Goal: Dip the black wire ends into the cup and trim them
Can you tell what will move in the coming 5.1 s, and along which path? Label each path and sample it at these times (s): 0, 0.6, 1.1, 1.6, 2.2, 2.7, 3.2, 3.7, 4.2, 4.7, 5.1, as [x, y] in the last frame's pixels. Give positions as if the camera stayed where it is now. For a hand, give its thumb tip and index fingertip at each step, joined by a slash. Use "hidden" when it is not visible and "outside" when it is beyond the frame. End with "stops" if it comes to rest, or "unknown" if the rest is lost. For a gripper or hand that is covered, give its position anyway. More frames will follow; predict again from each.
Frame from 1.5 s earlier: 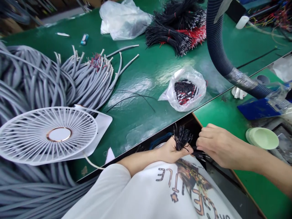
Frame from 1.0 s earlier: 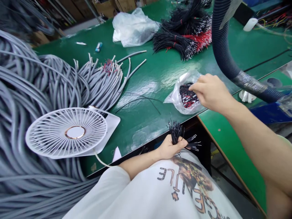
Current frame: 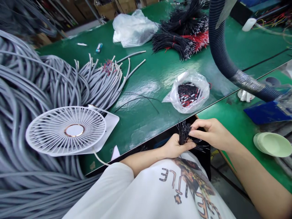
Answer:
bundle of thin black wires: [183, 135] [181, 133] [183, 131] [185, 128] [199, 130] [195, 133] [195, 134] stops
left hand: [197, 146]/[182, 148] [193, 140]/[181, 147] [196, 138]/[183, 145] [197, 134]/[202, 137] [213, 144]/[199, 150] [207, 142]/[207, 148] [207, 142]/[207, 149] [208, 142]/[207, 150] [209, 145]/[199, 155] [208, 147]/[208, 152] [207, 147]/[208, 152]
right hand: [189, 133]/[191, 136] [191, 109]/[193, 113] [193, 125]/[192, 126] [207, 143]/[207, 148] [197, 134]/[206, 140] [204, 137]/[206, 143] [207, 137]/[210, 143] [210, 135]/[209, 134] [208, 132]/[206, 129] [207, 132]/[205, 130] [206, 132]/[205, 133]

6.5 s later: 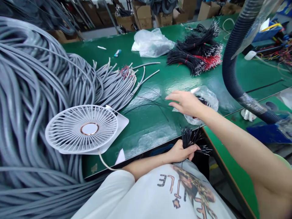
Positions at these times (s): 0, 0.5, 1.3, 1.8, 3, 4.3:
bundle of thin black wires: [188, 139] [200, 144] [211, 153] [213, 155] [213, 154] [195, 144]
left hand: [197, 146]/[200, 152] [213, 153]/[205, 165] [224, 167]/[218, 174] [225, 167]/[216, 175] [224, 166]/[216, 175] [206, 151]/[206, 157]
right hand: [172, 104]/[169, 104] [216, 149]/[219, 136] [226, 150]/[224, 144] [232, 158]/[230, 158] [230, 157]/[231, 162] [215, 112]/[213, 113]

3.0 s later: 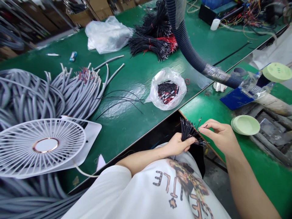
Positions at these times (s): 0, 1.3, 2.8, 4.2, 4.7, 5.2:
bundle of thin black wires: [187, 131] [169, 127] [168, 124] [180, 127] [187, 130] [181, 127]
left hand: [196, 139]/[193, 149] [176, 130]/[182, 136] [175, 129]/[181, 134] [190, 135]/[195, 138] [195, 136]/[188, 147] [192, 133]/[188, 143]
right hand: [199, 129]/[201, 133] [176, 90]/[177, 92] [173, 107]/[175, 104] [207, 130]/[210, 125] [190, 131]/[194, 134] [192, 130]/[193, 130]

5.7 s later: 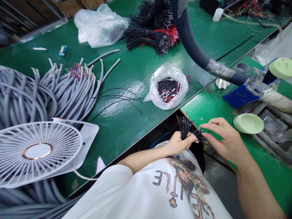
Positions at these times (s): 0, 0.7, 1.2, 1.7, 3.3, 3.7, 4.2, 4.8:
bundle of thin black wires: [184, 130] [187, 130] [179, 128] [172, 127] [175, 123] [183, 128] [190, 135] [176, 129]
thin black wire: hidden hidden [195, 123] [96, 53] [124, 97] stops
left hand: [197, 136]/[190, 147] [197, 138]/[194, 143] [188, 135]/[183, 147] [178, 136]/[181, 144] [181, 137]/[181, 143] [192, 135]/[192, 147] [202, 146]/[201, 153] [186, 137]/[190, 144]
right hand: [206, 133]/[201, 127] [202, 134]/[201, 136] [206, 118]/[208, 120] [78, 40]/[100, 46] [191, 141]/[179, 136] [199, 144]/[193, 141] [204, 128]/[203, 131] [178, 95]/[178, 97]

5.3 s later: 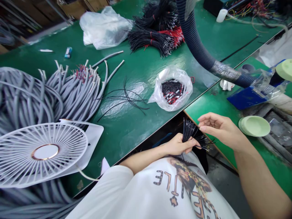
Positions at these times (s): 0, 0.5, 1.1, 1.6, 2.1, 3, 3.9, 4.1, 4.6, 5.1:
bundle of thin black wires: [188, 132] [185, 130] [191, 133] [188, 133] [192, 149] [171, 130] [162, 130] [162, 131] [166, 129] [179, 130]
thin black wire: hidden hidden hidden hidden hidden hidden [160, 105] [78, 50] hidden hidden
left hand: [197, 142]/[201, 149] [196, 139]/[201, 137] [199, 143]/[197, 152] [198, 140]/[192, 151] [198, 162]/[191, 166] [178, 136]/[181, 146] [167, 134]/[175, 142] [167, 135]/[176, 141] [171, 134]/[179, 141] [186, 138]/[190, 140]
right hand: [198, 128]/[197, 124] [209, 130]/[207, 128] [195, 134]/[199, 140] [200, 138]/[201, 140] [208, 159]/[213, 169] unknown

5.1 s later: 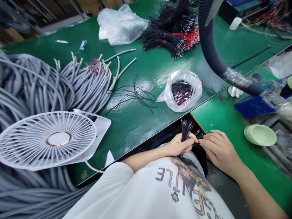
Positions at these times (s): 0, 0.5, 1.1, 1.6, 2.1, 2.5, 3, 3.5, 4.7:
bundle of thin black wires: [186, 131] [197, 139] [194, 135] [197, 139] [181, 136] [181, 134] [184, 134] [175, 133] [181, 129]
thin black wire: hidden hidden hidden hidden hidden hidden [194, 131] [98, 24] hidden
left hand: [194, 140]/[196, 142] [206, 150]/[205, 154] [203, 142]/[204, 151] [206, 149]/[205, 156] [187, 142]/[188, 151] [190, 143]/[192, 147] [190, 141]/[194, 149] [180, 140]/[188, 142] [190, 138]/[193, 139]
right hand: [206, 145]/[199, 144] [207, 134]/[208, 140] [207, 141]/[205, 142] [209, 149]/[210, 155] unknown

